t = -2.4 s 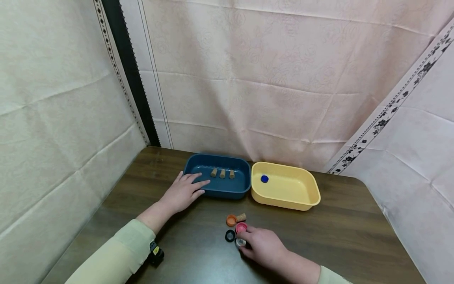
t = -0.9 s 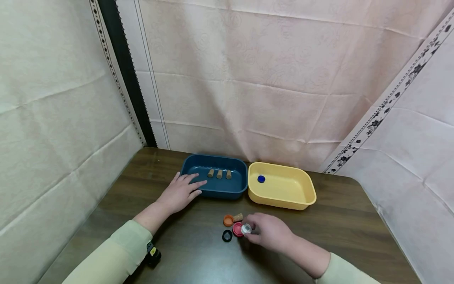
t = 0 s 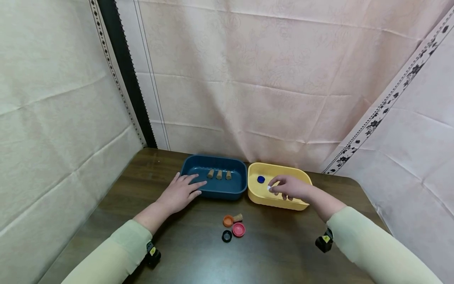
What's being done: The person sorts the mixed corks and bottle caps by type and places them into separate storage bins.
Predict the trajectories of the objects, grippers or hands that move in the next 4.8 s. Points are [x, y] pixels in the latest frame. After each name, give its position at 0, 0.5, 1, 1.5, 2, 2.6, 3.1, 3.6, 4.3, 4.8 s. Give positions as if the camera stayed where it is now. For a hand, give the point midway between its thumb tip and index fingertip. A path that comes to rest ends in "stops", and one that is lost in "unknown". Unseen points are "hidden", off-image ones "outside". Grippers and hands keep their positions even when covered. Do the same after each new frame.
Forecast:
white bottle cap: [270, 189] [273, 179] stops
right hand: [268, 190] [271, 181] [271, 179] [272, 181] [272, 181] [274, 177] [264, 186] [254, 213] [239, 227] [235, 231]

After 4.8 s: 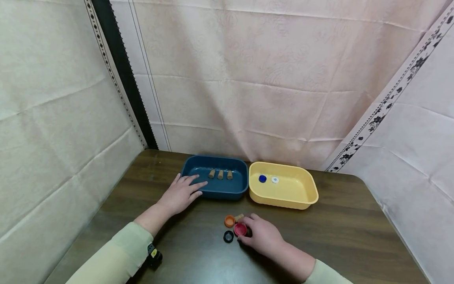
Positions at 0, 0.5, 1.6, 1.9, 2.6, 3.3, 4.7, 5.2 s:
pink-red bottle cap: [240, 230] [241, 230] [241, 231] [245, 228] [259, 207] [271, 188] [287, 181] [286, 181]
right hand: [236, 232] [236, 231] [236, 233] [240, 230] [252, 208] [269, 189] [285, 183] [284, 182]

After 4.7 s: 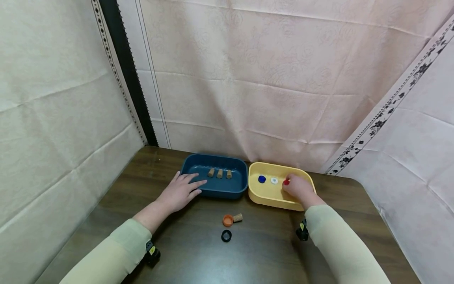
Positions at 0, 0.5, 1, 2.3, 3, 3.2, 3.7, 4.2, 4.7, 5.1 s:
brown cork: [238, 217] [238, 217] [238, 217] [238, 217] [238, 217] [238, 218] [237, 218] [238, 219] [240, 217] [244, 206]
right hand: [284, 184] [283, 183] [287, 176] [261, 213] [236, 219] [233, 219] [232, 220] [233, 222] [236, 218] [240, 207]

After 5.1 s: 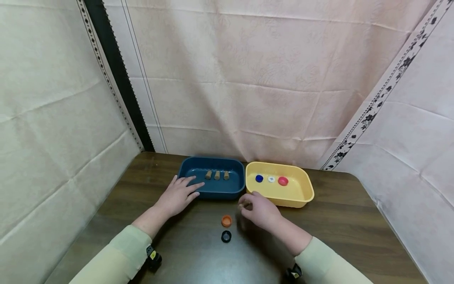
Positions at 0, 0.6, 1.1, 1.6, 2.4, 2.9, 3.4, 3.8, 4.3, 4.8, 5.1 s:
brown cork: [242, 205] [235, 181] [230, 171] hidden hidden [228, 183] stops
right hand: [238, 207] [232, 181] [228, 172] [224, 178] [226, 181] [227, 182] [225, 177] [230, 177] [239, 207] [235, 215] [226, 218]

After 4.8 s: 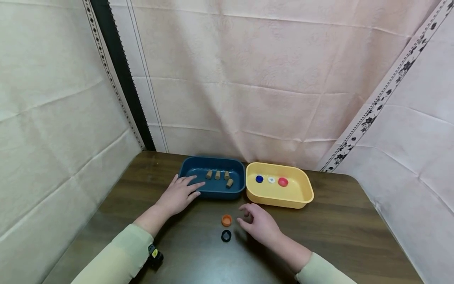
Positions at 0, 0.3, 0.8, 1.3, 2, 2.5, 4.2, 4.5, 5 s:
orange bottle cap: [226, 220] [226, 220] [227, 219] [228, 219] [234, 210] [242, 198] [259, 187] stops
right hand: [237, 215] [227, 218] [222, 219] [222, 220] [231, 210] [239, 199] [257, 185] [259, 176] [255, 185]

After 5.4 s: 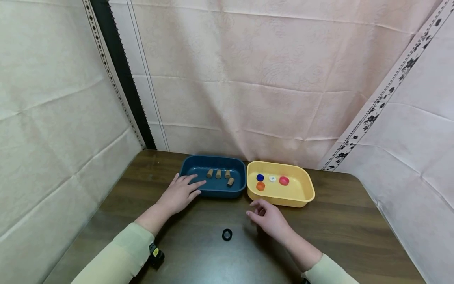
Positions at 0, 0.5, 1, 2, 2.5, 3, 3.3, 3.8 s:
black bottle cap: [227, 234] [227, 234] [228, 234] [232, 229] [243, 207] [269, 179] [272, 176] hidden
right hand: [247, 209] [237, 219] [222, 234] [226, 229] [241, 207] [266, 178] [270, 176] unknown

